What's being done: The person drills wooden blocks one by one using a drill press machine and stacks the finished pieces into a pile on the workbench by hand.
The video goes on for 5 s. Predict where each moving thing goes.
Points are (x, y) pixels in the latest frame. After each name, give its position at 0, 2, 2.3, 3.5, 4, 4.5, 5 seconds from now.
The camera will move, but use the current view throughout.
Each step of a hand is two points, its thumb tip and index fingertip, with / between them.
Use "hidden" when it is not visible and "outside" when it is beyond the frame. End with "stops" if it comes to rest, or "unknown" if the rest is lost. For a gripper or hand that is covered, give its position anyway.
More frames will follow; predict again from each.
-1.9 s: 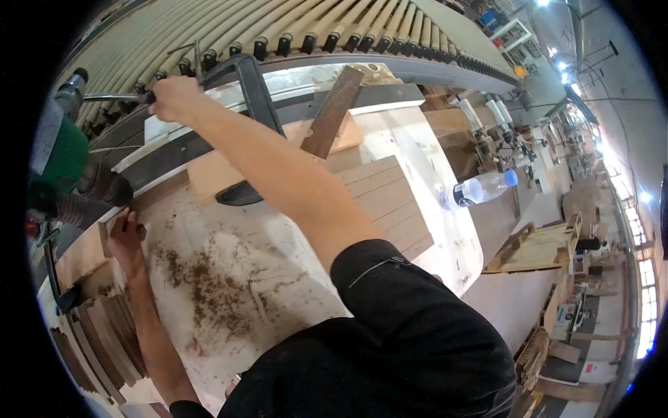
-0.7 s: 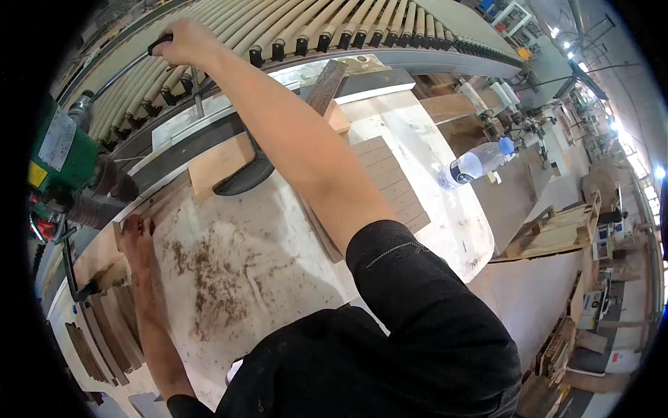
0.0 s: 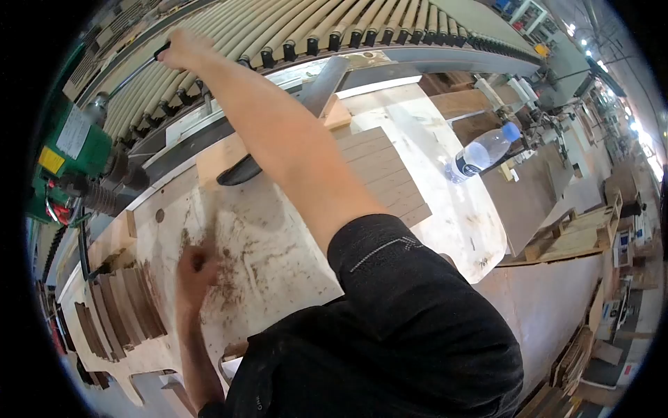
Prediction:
drill press feed lever: (136, 71) hidden hidden (146, 69) (153, 73) (161, 109) (160, 111)
dark wooden block: (209, 230) hidden hidden (283, 222) stops
dark wooden block: (152, 299) (152, 299) (152, 299) (168, 209) (159, 196) (167, 193) (164, 193)

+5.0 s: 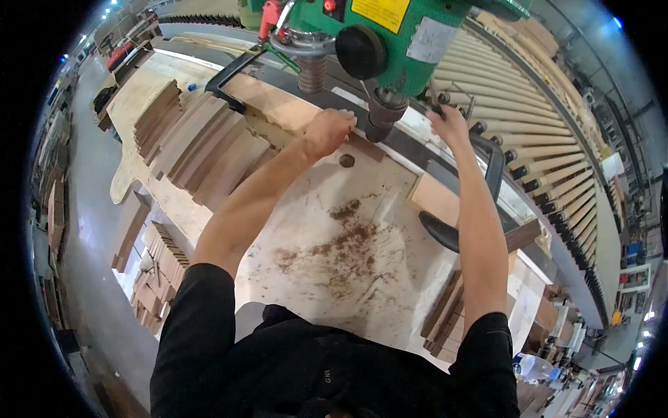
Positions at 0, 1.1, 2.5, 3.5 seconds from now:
drill press feed lever: (434, 99) (417, 99) (481, 85) (422, 102)
dark wooden block: (360, 144) (358, 144) (385, 158) (386, 162)
left hand: (342, 137)/(353, 121) (340, 140)/(346, 128) (366, 152)/(359, 142) (366, 151)/(360, 138)
right hand: (428, 112)/(435, 115) (409, 99)/(417, 99) (501, 109)/(506, 105) (407, 102)/(420, 97)

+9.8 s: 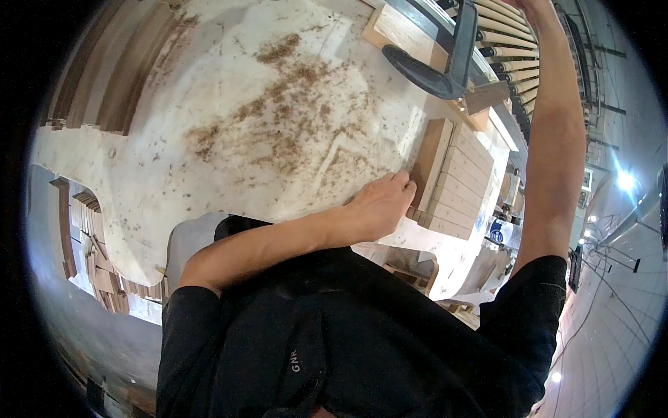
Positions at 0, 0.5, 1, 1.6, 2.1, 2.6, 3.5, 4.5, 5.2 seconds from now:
dark wooden block: (136, 71) (136, 71) (148, 44) (145, 40) outside outside outside outside outside
left hand: (396, 206)/(408, 184) (354, 121)/(352, 89) (135, 45)/(132, 34) (141, 49)/(125, 41) outside outside outside outside outside

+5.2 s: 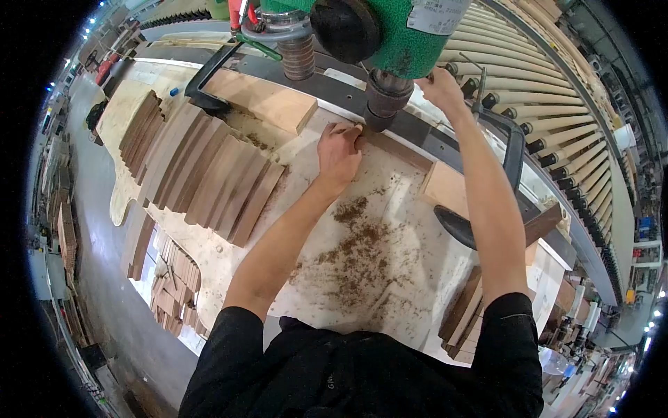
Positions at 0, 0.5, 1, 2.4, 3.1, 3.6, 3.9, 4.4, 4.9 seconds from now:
drill press feed lever: (428, 75) (490, 51) hidden hidden hidden hidden hidden hidden hidden
dark wooden block: (391, 147) (383, 145) (370, 182) (520, 289) stops
dark wooden block: (258, 205) (258, 205) (258, 205) (258, 205) (258, 205) (267, 195) (333, 191) (356, 146) (364, 134)
left hand: (362, 138)/(362, 129) (351, 139)/(356, 125) (331, 202)/(328, 189) (500, 294)/(514, 276) (462, 279)/(470, 258) (264, 221)/(257, 202) (319, 202)/(324, 186) (344, 152)/(355, 138) (345, 133)/(345, 130)
right hand: (413, 79)/(425, 75) (525, 93)/(521, 85) (592, 60)/(585, 47) (544, 305)/(546, 297) (556, 305)/(561, 294) (558, 217)/(560, 193) (544, 151)/(541, 131) (534, 52)/(526, 51) outside

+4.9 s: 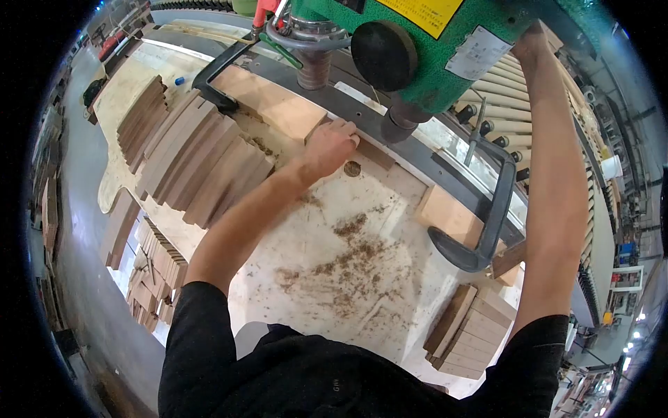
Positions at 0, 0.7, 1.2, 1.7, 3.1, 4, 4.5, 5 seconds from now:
drill press feed lever: hidden (538, 34) (479, 101) (437, 102) (441, 103) (556, 50) hidden hidden
dark wooden block: (365, 149) (365, 149) (366, 150) (367, 152) (394, 167) (389, 171) (417, 227) (515, 314)
left hand: (347, 147)/(347, 144) (347, 143)/(359, 122) (347, 141)/(360, 122) (346, 144)/(357, 131) (369, 155)/(376, 114) (362, 165)/(364, 150) (371, 237)/(379, 221) (496, 306)/(507, 299)
right hand: outside (571, 28)/(549, 13) (487, 123)/(483, 113) (427, 99)/(429, 98) (428, 104)/(438, 103) (560, 9)/(553, 4) (550, 256)/(554, 235) (525, 330)/(533, 317)

